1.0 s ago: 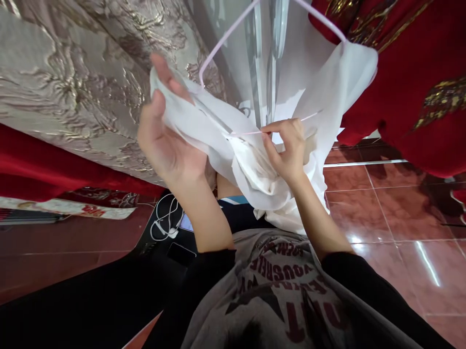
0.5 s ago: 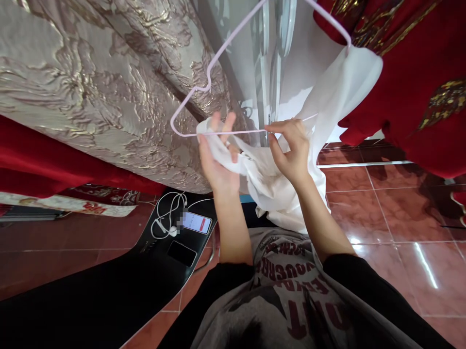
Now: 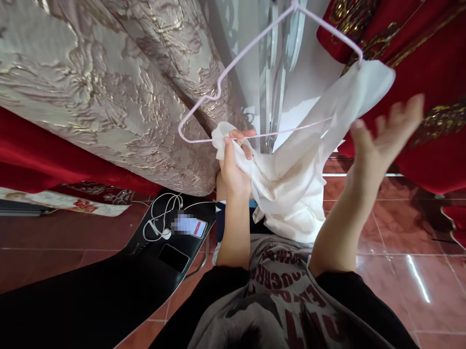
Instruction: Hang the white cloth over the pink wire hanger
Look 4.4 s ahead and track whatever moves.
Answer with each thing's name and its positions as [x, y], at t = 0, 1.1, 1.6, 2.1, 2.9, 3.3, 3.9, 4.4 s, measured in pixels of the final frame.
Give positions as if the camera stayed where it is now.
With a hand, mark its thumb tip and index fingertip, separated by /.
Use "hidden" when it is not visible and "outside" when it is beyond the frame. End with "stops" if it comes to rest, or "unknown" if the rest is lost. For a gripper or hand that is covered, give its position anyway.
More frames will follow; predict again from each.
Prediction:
white cloth garment: [291, 179] [292, 180] [293, 179] [296, 181] [280, 183] [266, 180] [258, 174] [270, 177]
left hand: [225, 132]/[240, 142] [219, 131]/[234, 142] [220, 129]/[234, 143] [217, 130]/[231, 143] [229, 136]/[239, 140] [179, 119]/[164, 124] [146, 98]/[139, 92] [212, 95]/[216, 118]
right hand: [351, 127]/[413, 86] [343, 121]/[348, 146] [362, 108]/[357, 121] unknown

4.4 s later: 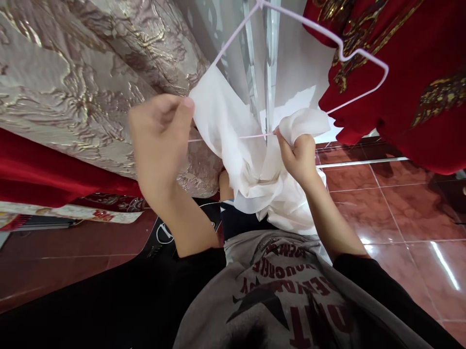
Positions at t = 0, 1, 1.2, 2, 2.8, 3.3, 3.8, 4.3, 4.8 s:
white cloth garment: [262, 174] [277, 175] [276, 172] [271, 167] [268, 165] [274, 162] [273, 160] [274, 166] [277, 171]
pink wire hanger: [268, 78] [266, 69] [266, 65] [262, 69] [260, 67] [272, 60] [267, 64] [277, 61] [276, 68]
left hand: [193, 101]/[201, 122] [181, 106]/[191, 101] [179, 106]/[190, 101] [184, 108]/[192, 98] [199, 106]/[176, 75] [227, 126]/[203, 106] [230, 115]/[221, 118] [225, 118]/[219, 115] [229, 127]/[224, 138]
right hand: [275, 132]/[292, 151] [399, 56]/[373, 68] [390, 50]/[369, 74] [335, 43]/[352, 58] [345, 69]/[342, 21] [369, 38]/[350, 40] [353, 62]/[337, 67] [262, 125]/[256, 106] [264, 126]/[259, 127]

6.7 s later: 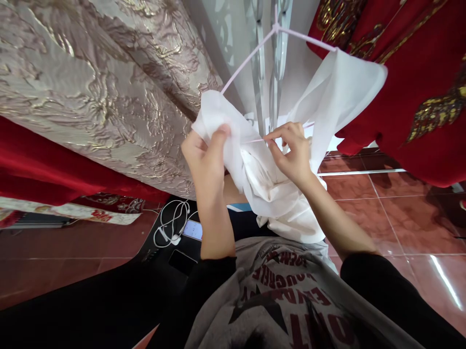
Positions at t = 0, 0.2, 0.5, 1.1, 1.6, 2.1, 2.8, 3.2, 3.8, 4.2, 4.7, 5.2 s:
white cloth garment: [277, 181] [275, 181] [279, 181] [287, 180] [287, 181] [290, 182] [295, 178] [293, 187] [295, 191] [280, 185] [275, 184] [269, 183]
pink wire hanger: [282, 89] [281, 88] [286, 86] [277, 87] [273, 90] [273, 90] [275, 89] [275, 89] [276, 89] [274, 89] [278, 88] [279, 90]
left hand: [222, 122]/[224, 129] [183, 96]/[188, 93] [190, 141]/[188, 133] [223, 137]/[228, 145] [219, 139]/[226, 146] [218, 139]/[227, 145] [217, 136]/[225, 142] [219, 138]/[224, 144] [221, 139]/[226, 144] [222, 139]/[228, 144] [186, 149]/[182, 139] [192, 100]/[192, 122]
right hand: [270, 141]/[265, 142] [270, 141]/[264, 141] [273, 139]/[266, 140] [330, 121]/[373, 91] [328, 124]/[319, 138] [345, 111]/[339, 127] [402, 96]/[401, 107] [420, 105]/[400, 132] [443, 128]/[421, 122] [296, 121]/[292, 122] [293, 127]/[293, 141] [293, 133]/[288, 142]

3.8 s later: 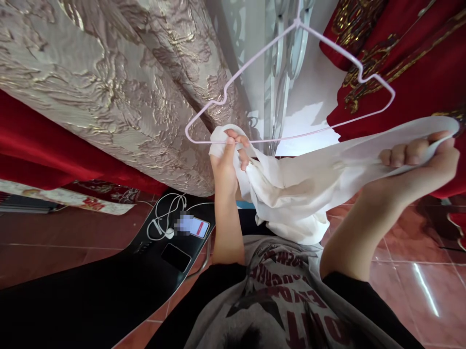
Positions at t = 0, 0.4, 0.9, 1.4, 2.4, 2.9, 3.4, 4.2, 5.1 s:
white cloth garment: [299, 192] [284, 185] [279, 184] [274, 182] [283, 185] [292, 176] [282, 175] [277, 183] [280, 187]
left hand: [232, 133]/[235, 139] [233, 134]/[237, 139] [192, 142]/[190, 130] [206, 91]/[203, 114] [231, 85]/[229, 103] [221, 81]/[222, 101] [221, 79]/[220, 98] [219, 141]/[194, 131] [238, 151]/[240, 152]
right hand: [449, 140]/[430, 133] [306, 122]/[302, 123] [304, 128]/[301, 142] [303, 133]/[295, 143] unknown

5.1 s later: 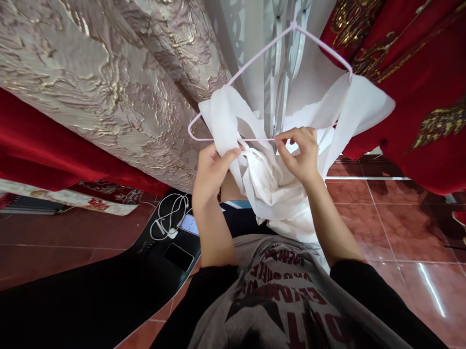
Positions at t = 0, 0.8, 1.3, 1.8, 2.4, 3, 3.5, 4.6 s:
white cloth garment: [280, 186] [280, 183] [288, 182] [290, 179] [295, 180] [296, 181] stops
left hand: [239, 150]/[240, 152] [164, 119]/[168, 95] [220, 134]/[228, 141] [231, 138]/[234, 146] stops
right hand: [278, 141]/[277, 143] [280, 141]/[277, 143] [277, 142]/[271, 142] [324, 123]/[344, 106] [357, 116]/[349, 117] [346, 106]/[365, 125] [418, 65]/[415, 67] [366, 122]/[376, 136]

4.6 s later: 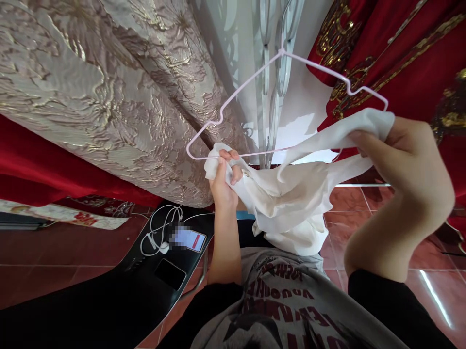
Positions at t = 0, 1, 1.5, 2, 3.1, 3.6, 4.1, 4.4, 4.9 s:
white cloth garment: [291, 196] [272, 192] [271, 189] [273, 192] [283, 185] [286, 183] [287, 183] [289, 186] [279, 184]
pink wire hanger: [284, 109] [283, 106] [281, 109] [281, 108] [274, 104] [273, 104] [274, 107] [275, 106] [276, 104]
left hand: [223, 154]/[228, 160] [193, 153]/[201, 154] [214, 107]/[210, 128] [214, 116]/[208, 132] [207, 113]/[206, 122] [207, 115]/[207, 125] [208, 118]/[209, 126] [211, 118]/[213, 126] [210, 113]/[212, 127]
right hand: [352, 138]/[362, 151] [302, 139]/[305, 139] [300, 143]/[301, 143] [298, 144]/[299, 144] [360, 107]/[348, 105] [356, 92]/[349, 90] [361, 105]/[354, 105] [368, 97]/[352, 92] [329, 141]/[335, 121]

